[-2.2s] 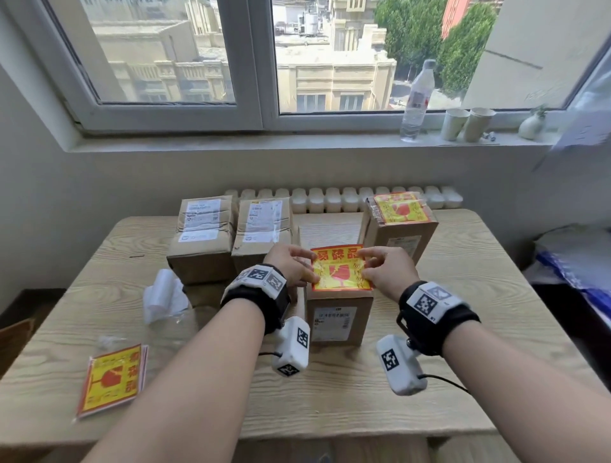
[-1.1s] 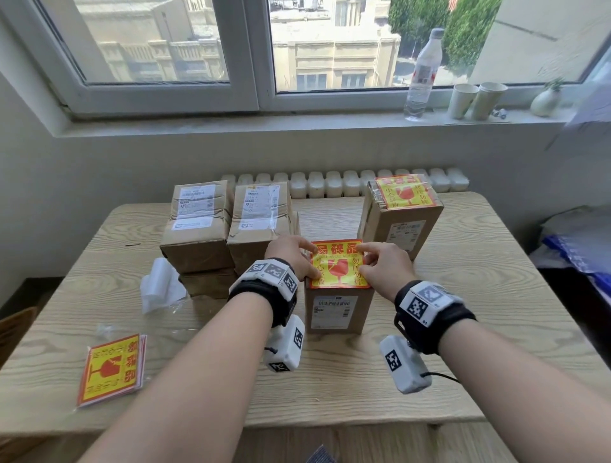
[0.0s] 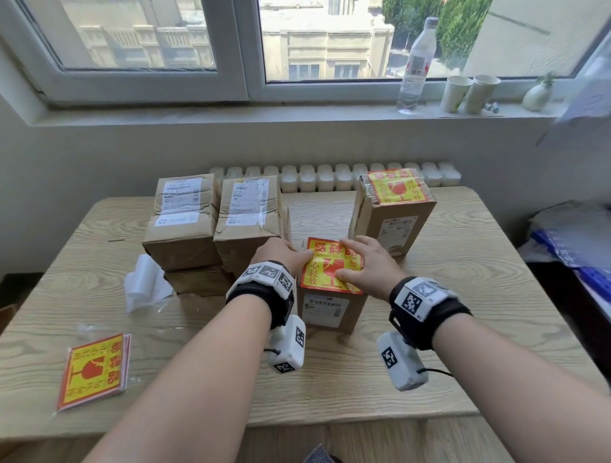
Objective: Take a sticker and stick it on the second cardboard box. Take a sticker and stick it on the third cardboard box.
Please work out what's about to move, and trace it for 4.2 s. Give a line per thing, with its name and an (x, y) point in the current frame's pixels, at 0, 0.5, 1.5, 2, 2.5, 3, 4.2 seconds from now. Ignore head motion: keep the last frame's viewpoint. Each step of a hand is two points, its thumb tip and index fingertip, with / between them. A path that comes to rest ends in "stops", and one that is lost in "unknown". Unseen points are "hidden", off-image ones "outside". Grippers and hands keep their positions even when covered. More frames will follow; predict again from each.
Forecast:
yellow and red fragile sticker: (331, 265) (332, 273) (392, 245) (397, 234) (409, 233) stops
cardboard box with white label: (330, 298) (333, 304) (388, 275) (392, 265) (393, 260) stops
left hand: (313, 249)/(300, 261) (310, 242)/(289, 263) (381, 261)/(369, 242) (384, 245)/(368, 230) (319, 220)/(321, 221) (135, 248)/(141, 253) (82, 350)/(84, 338)
right hand: (335, 272)/(340, 237) (336, 281)/(335, 243) (402, 261)/(411, 238) (409, 243)/(418, 226) (352, 219)/(345, 217) (185, 257)/(189, 258) (132, 353)/(127, 353)

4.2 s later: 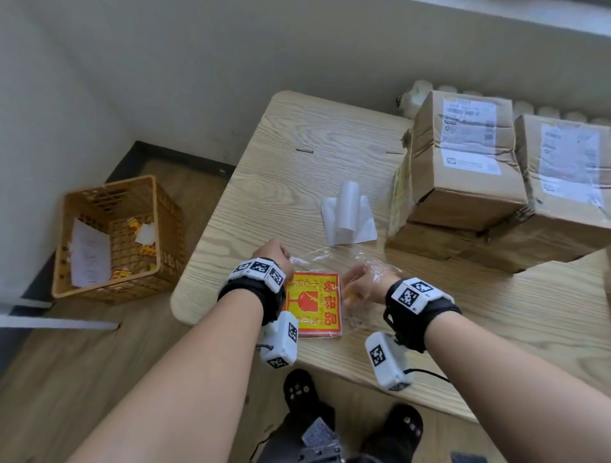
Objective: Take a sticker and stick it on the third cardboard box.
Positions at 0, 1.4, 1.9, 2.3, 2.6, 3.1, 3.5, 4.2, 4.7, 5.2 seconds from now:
clear plastic bag of stickers: (315, 302) (311, 294) (339, 321) stops
yellow and red fragile sticker: hidden (368, 272) (442, 258) (540, 161) (597, 150) (604, 144) outside outside outside outside
taped cardboard box with white label: (561, 186) (561, 186) (561, 186) (561, 186) (541, 210) (582, 206) outside outside outside outside
left hand: (290, 273)/(291, 262) (281, 248)/(283, 244) (430, 239)/(424, 237) (515, 160)/(513, 160) (571, 152)/(562, 154) (582, 145)/(575, 147) outside outside outside outside
right hand: (343, 296)/(340, 294) (383, 261)/(387, 264) (458, 223)/(465, 226) outside (594, 203)/(594, 214) (602, 223)/(587, 217) outside outside outside outside

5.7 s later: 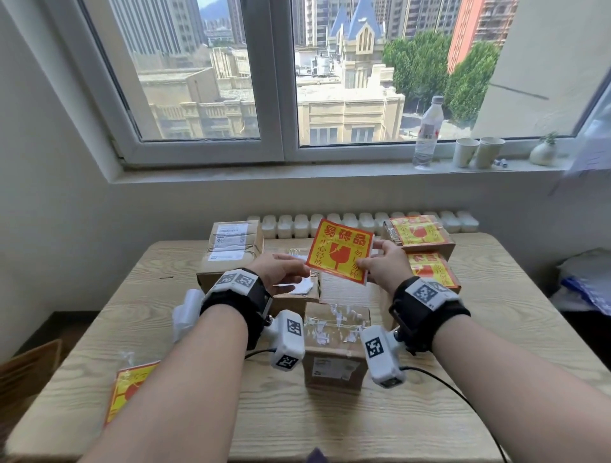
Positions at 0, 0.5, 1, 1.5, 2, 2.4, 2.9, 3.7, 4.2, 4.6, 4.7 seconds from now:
yellow and red fragile sticker: (340, 251) (332, 277) (324, 284) (324, 285) (332, 275) (336, 269) (335, 265) (294, 241) (239, 243) (226, 245) (227, 245)
white backing paper: hidden hidden hidden hidden (328, 264) (325, 248) (326, 250) (250, 247) (146, 293) (173, 301) (176, 302)
left hand: (308, 272)/(309, 267) (319, 265)/(319, 261) (322, 267)/(324, 264) (325, 264)/(327, 263) (321, 260)/(323, 260) (311, 245)/(320, 246) (315, 235)/(318, 243) (237, 246)/(232, 245) (145, 288)/(137, 285) (166, 287)/(165, 282) (168, 283)/(170, 280)
right hand: (355, 261)/(364, 246) (322, 259)/(321, 254) (325, 262)/(321, 259) (326, 263)/(322, 260) (339, 248)/(333, 256) (339, 231)/(332, 251) (324, 254)/(333, 255) (300, 239)/(301, 244) (241, 236)/(243, 232) (227, 239)/(229, 237) (228, 240)/(229, 238)

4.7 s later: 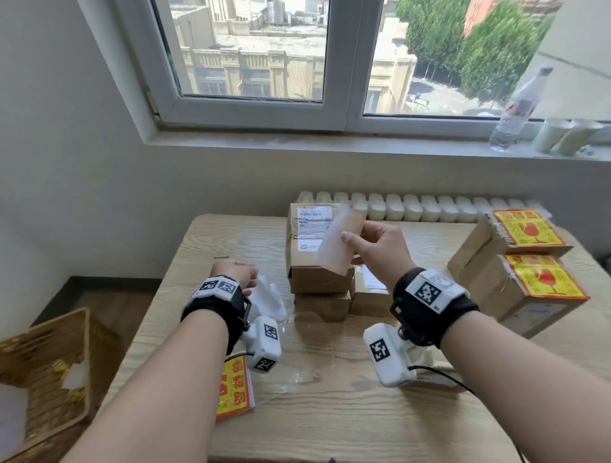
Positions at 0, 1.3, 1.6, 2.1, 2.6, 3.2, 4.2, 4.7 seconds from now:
yellow and red fragile sticker: (341, 239) (459, 264) (471, 299) (471, 335) (471, 338) (470, 337) (469, 342) (492, 299)
taped cardboard box with white label: (434, 372) (434, 372) (434, 372) (434, 372) (434, 372) (434, 372) (446, 367) (465, 330)
white backing paper: (264, 296) (204, 324) stops
left hand: (252, 274)/(256, 271) (425, 262)/(426, 262) (440, 301)/(423, 281) (448, 339)/(440, 319) (450, 344)/(439, 321) (447, 343)/(438, 320) (454, 375)/(435, 300) (488, 303)/(439, 266)
right hand: (344, 233)/(342, 230) (487, 275)/(488, 268) (500, 303)/(495, 295) (495, 342)/(491, 322) (498, 343)/(493, 325) (496, 345)/(490, 324) (484, 386)/(486, 307) (514, 306)/(522, 293)

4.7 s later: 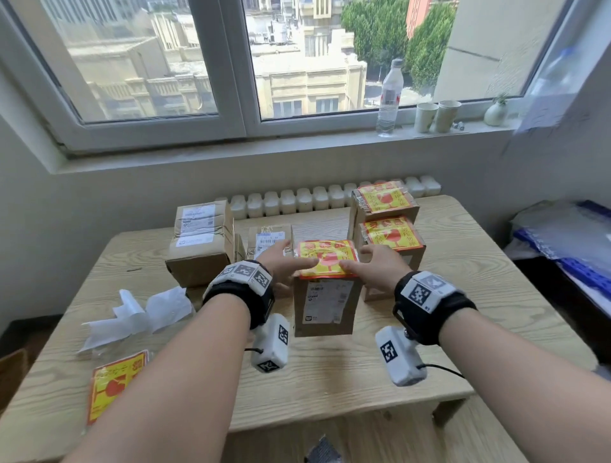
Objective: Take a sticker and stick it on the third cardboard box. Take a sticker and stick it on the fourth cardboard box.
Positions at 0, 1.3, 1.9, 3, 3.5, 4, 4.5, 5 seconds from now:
yellow and red fragile sticker: (327, 259) (326, 213) stops
taped cardboard box with white label: (327, 292) (329, 239) (330, 232) stops
cardboard box with torn white label: (270, 243) hidden (272, 254) (291, 296) (299, 299) (302, 293) (316, 285) (316, 285)
left hand: (317, 261)/(293, 240) (308, 219)/(305, 213) (268, 244)/(261, 242) (280, 275)/(266, 276) (275, 266)/(271, 288) (284, 289)/(268, 286) (191, 305)/(196, 307) (88, 354)/(83, 354)
right hand: (338, 260)/(359, 251) (344, 216)/(348, 217) (292, 238)/(284, 240) (311, 292)/(311, 285) (324, 270)/(324, 292) (323, 282)/(334, 279) (245, 279)/(235, 281) (191, 334)/(173, 337)

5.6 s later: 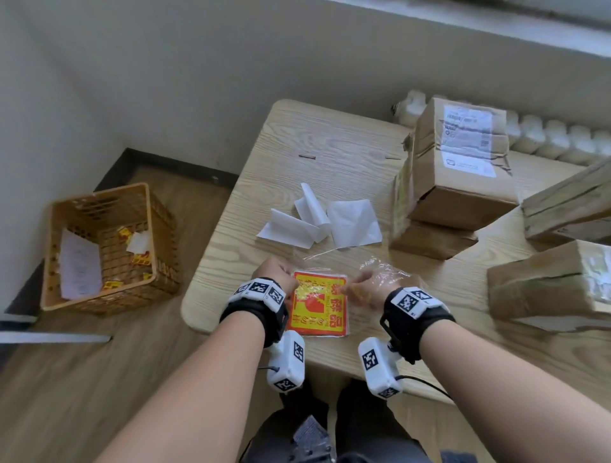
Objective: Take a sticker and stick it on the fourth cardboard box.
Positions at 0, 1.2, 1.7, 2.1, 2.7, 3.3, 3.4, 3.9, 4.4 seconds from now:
clear plastic bag of stickers: (319, 303) (336, 320) stops
yellow and red fragile sticker: hidden (390, 270) (454, 272) (450, 269) (439, 261) (417, 238) (424, 235) (418, 230) (435, 239)
white backing paper: hidden hidden hidden hidden hidden (402, 212) (392, 213) (348, 188) (367, 218)
left hand: (300, 283)/(291, 276) (354, 234)/(356, 233) (445, 214)/(437, 218) (435, 219)/(436, 227) (438, 214)/(438, 221) (405, 197)/(417, 198) (408, 196)/(419, 201) (328, 181)/(340, 171) (365, 205)/(375, 194)
right hand: (335, 291)/(349, 291) (412, 253)/(414, 251) (454, 224)/(463, 224) (447, 221)/(456, 220) (444, 219)/(442, 204) (445, 219)/(447, 186) (445, 220)/(447, 191) (439, 220)/(444, 217) (447, 210)/(439, 184)

